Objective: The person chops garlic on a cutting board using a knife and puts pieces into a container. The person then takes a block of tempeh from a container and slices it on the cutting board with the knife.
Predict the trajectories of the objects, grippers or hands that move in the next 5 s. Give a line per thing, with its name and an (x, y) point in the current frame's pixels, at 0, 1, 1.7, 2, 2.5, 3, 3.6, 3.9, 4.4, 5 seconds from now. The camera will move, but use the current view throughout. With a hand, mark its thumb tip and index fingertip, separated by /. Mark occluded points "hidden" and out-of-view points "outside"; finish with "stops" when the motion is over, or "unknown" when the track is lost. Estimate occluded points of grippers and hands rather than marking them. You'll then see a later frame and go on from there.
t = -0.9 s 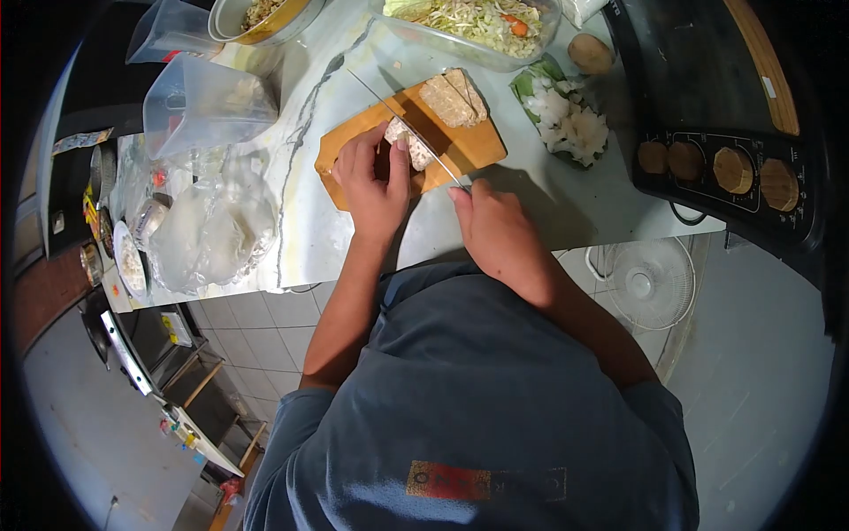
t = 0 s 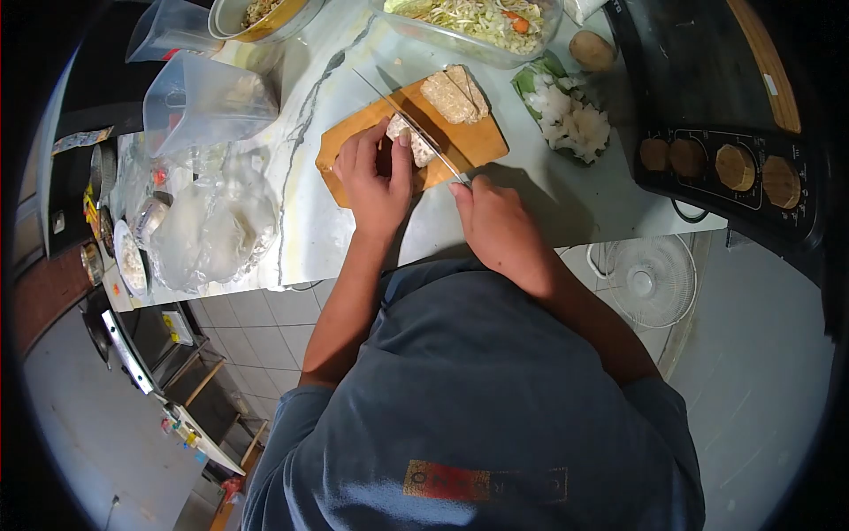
steel kitchen knife: (417, 127) (413, 129) (438, 133) (439, 112) (451, 101) (530, 113) (497, 120) (423, 124) (408, 131) (407, 132)
thin tempeh slice: hidden (421, 132) (442, 133) (439, 112) (447, 96) stops
left hand: (404, 141)/(389, 124) (404, 143)/(387, 126) (399, 141)/(383, 122) (422, 124)/(404, 122) (442, 103)/(422, 112) (442, 91)/(426, 98) (406, 113)/(388, 103) (393, 136)/(384, 125) stops
right hand: (456, 189)/(477, 201) (450, 182)/(471, 193) (480, 193)/(505, 200) (488, 175)/(513, 174) (499, 160)/(525, 157) (557, 182)/(576, 184) (520, 176)/(536, 185) (476, 189)/(491, 198) (457, 195)/(473, 199) (457, 198)/(474, 204)

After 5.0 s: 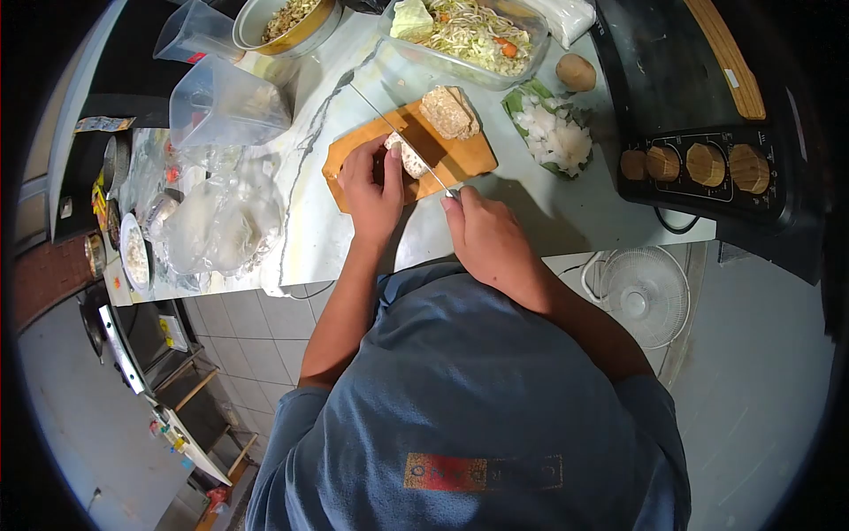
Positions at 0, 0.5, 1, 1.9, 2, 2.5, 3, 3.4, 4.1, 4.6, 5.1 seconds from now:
steel kitchen knife: (406, 143) (404, 144) (404, 143) (406, 141) (406, 143) (410, 148) (409, 146) (409, 145) (411, 147) (409, 148) (422, 154)
thin tempeh slice: hidden hidden hidden hidden hidden hidden hidden hidden hidden (415, 148) (438, 149)

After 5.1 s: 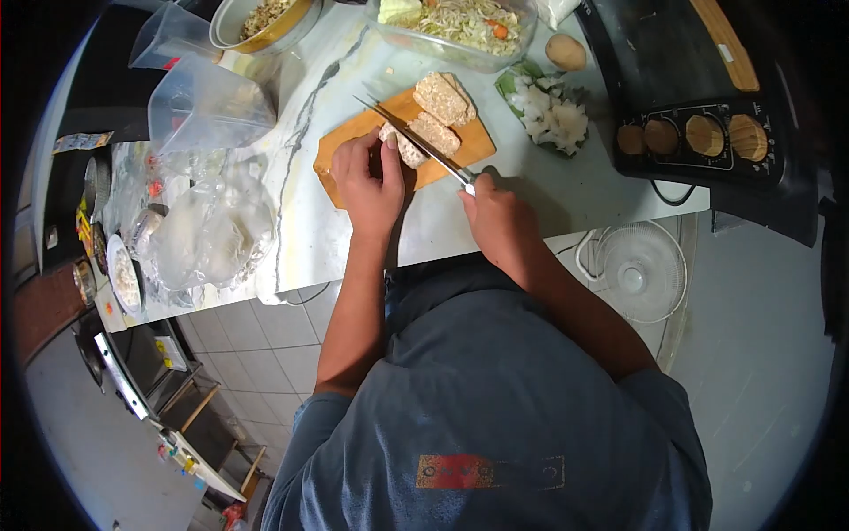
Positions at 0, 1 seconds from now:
steel kitchen knife: (418, 141) (489, 105)
left hand: (390, 143)/(379, 134) (438, 141)/(414, 122)
right hand: (460, 196)/(482, 199) (514, 162)/(531, 176)

